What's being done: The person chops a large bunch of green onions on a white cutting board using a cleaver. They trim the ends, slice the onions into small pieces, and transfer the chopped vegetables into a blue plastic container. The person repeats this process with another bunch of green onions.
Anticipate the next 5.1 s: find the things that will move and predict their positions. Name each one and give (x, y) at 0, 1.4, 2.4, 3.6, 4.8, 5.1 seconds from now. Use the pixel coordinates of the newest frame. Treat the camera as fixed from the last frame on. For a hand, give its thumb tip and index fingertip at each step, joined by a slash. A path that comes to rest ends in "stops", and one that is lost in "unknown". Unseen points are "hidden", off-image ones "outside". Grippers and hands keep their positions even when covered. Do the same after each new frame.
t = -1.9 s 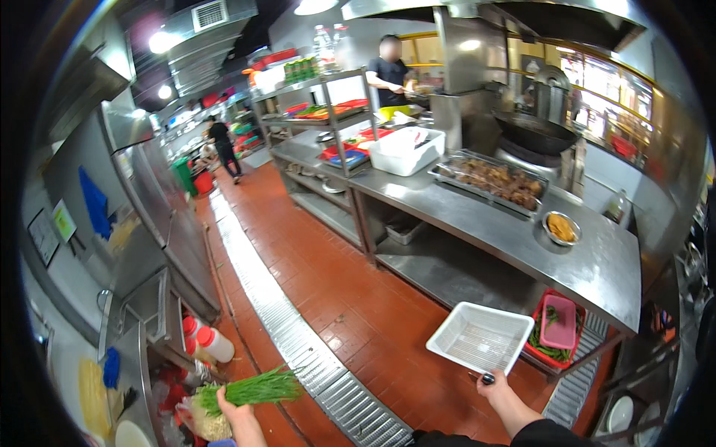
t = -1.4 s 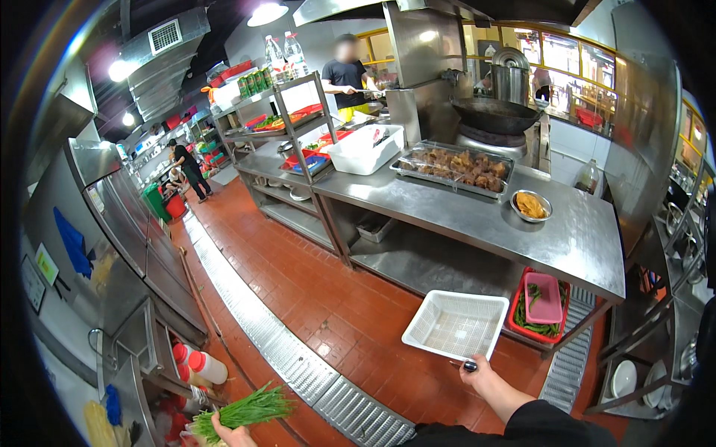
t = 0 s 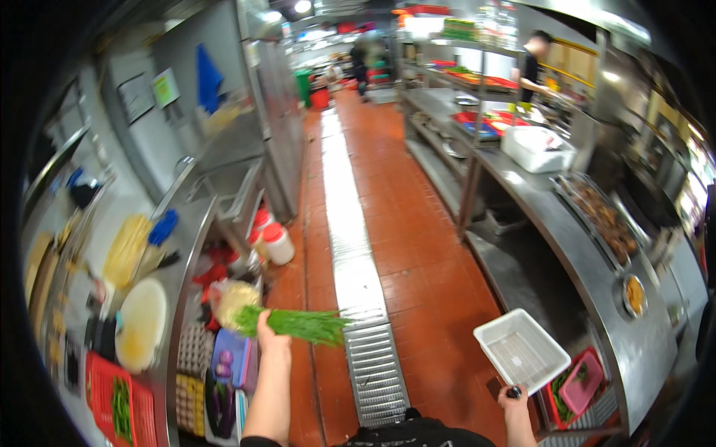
bunch of green onions: (291, 324) (221, 367) (206, 359) (250, 382) (177, 384) (139, 346)
white plastic basket: (521, 352) (486, 343) (370, 227) (228, 200) stops
broad cleaver with black handle: (500, 389) (472, 381) (364, 257) (255, 195) (184, 234) (164, 248)
left hand: (266, 309)/(269, 309) (202, 355)/(204, 354) (209, 347)/(197, 346) (241, 369)/(237, 373) (175, 373)/(164, 378) (144, 328)/(126, 333)
right hand: (521, 382)/(516, 386) (491, 367)/(485, 368) (378, 242)/(370, 248) (258, 184)/(257, 188) (216, 227)/(198, 220) (195, 239)/(182, 233)

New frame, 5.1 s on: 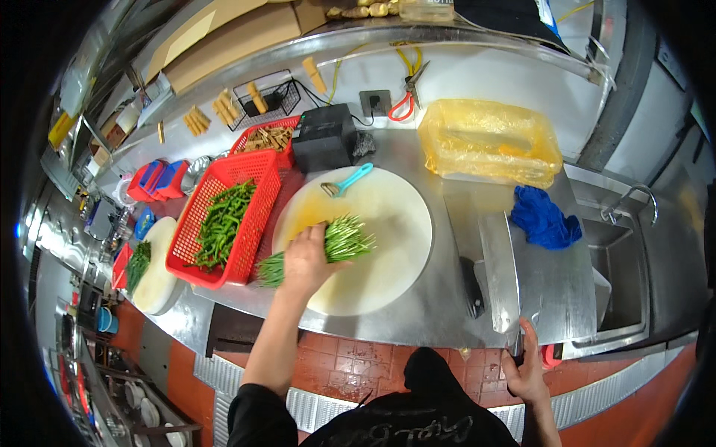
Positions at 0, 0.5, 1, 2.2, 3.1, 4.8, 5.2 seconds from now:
bunch of green onions: (318, 250) (331, 249) (340, 253) (332, 261) (334, 268) (342, 267) (342, 266)
broad cleaver with black handle: (500, 274) (533, 267) (496, 291) (399, 242) (393, 244) (393, 217) (393, 217)
peeler with turquoise handle: (348, 181) (345, 181) (418, 152) stops
left hand: (344, 260)/(323, 225) (328, 189)/(313, 183) (362, 245)/(353, 195) (362, 260)/(349, 218) (359, 248)/(353, 229) (344, 241)/(350, 223) (345, 239)/(351, 221)
right hand: (506, 356)/(524, 322) (535, 347)/(552, 306) (493, 370)/(515, 331) (420, 299)/(424, 279) (410, 304)/(417, 280) (362, 246)/(365, 237) (363, 244)/(365, 238)

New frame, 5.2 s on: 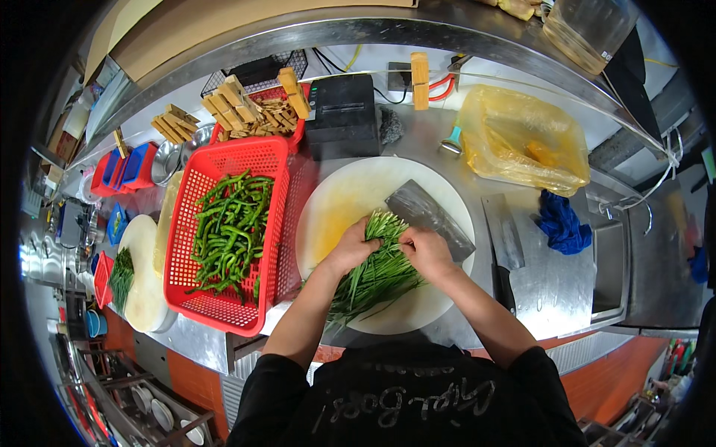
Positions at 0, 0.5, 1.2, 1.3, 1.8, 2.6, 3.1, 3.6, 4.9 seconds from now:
left hand: (380, 243)/(383, 220) (384, 244)/(382, 218) (381, 240)/(384, 220) (382, 240)/(385, 220) (389, 250)/(384, 220) (399, 274)/(391, 224) (389, 251)/(383, 221) (388, 250)/(381, 222) (382, 249)/(378, 223)
right hand: (401, 248)/(403, 242) (400, 256)/(402, 253) (396, 265)/(396, 261) (396, 263)/(397, 261) (410, 241)/(412, 240) (415, 256)/(418, 246) (406, 268)/(416, 263) (407, 268)/(414, 261) (422, 284)/(420, 294)

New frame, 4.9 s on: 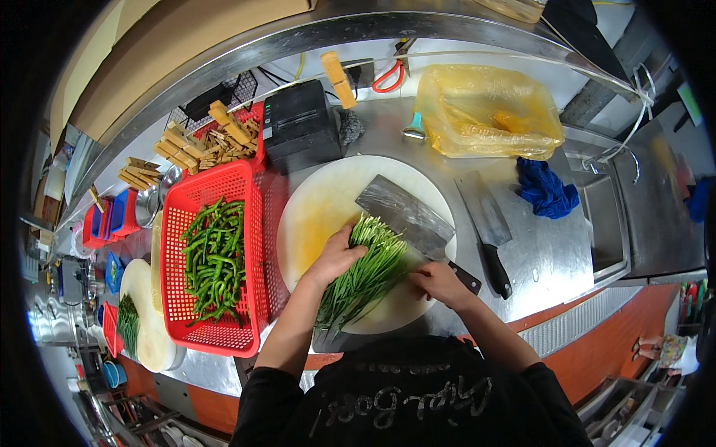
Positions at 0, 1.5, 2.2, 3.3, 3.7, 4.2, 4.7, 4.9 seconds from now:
bunch of green onions: (362, 270) (368, 243) (353, 272) stops
broad cleaver with black handle: (407, 216) (407, 216) (415, 211) (438, 234) (431, 240) stops
left hand: (364, 249)/(357, 223) (370, 259)/(367, 228) (386, 283)/(360, 234) (376, 267)/(354, 232) (345, 244)/(342, 234) (356, 233)/(356, 227) (365, 249)/(359, 233) (358, 244)/(354, 230)
right hand: (410, 276)/(411, 286) (405, 261)/(398, 262) (449, 271)/(449, 241) (459, 301)/(461, 275) (457, 306)/(459, 280) stops

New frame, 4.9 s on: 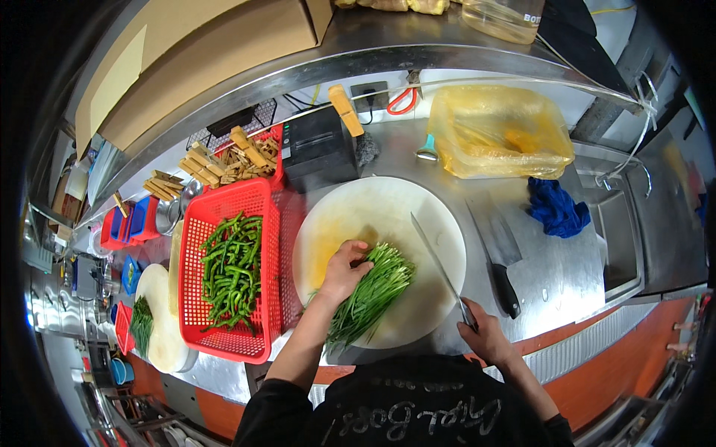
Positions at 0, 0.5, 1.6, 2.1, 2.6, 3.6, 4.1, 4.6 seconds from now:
broad cleaver with black handle: (437, 258) (411, 229) stops
left hand: (369, 261)/(366, 248) (376, 280)/(375, 270) (386, 284)/(383, 275) (377, 279)/(378, 270) (372, 274)/(371, 266) (384, 277)/(373, 253) (378, 276)/(370, 255) (376, 273)/(372, 256)
right hand: (461, 324)/(465, 296) (421, 277)/(418, 264) (498, 215)/(508, 193) (418, 293)/(410, 275) (394, 271)/(397, 266) (418, 263)/(420, 258) (417, 257)/(416, 254) (422, 253)/(421, 244)

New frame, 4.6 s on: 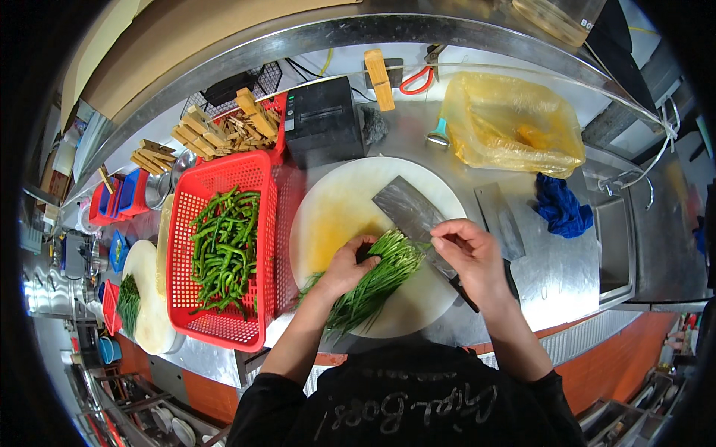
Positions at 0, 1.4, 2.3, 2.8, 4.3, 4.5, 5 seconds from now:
broad cleaver with black handle: (417, 216) (417, 216) (435, 241) (433, 244) (419, 216) stops
left hand: (377, 258)/(374, 241) (402, 282)/(375, 240) (402, 280)/(378, 235) (398, 276)/(381, 234) (378, 261)/(373, 245) stops
right hand: (433, 244)/(433, 234) (420, 262)/(424, 243) (455, 314)/(462, 291) (456, 314)/(462, 294) (413, 265)/(414, 260) (404, 260)/(405, 256) (397, 256)/(399, 252)

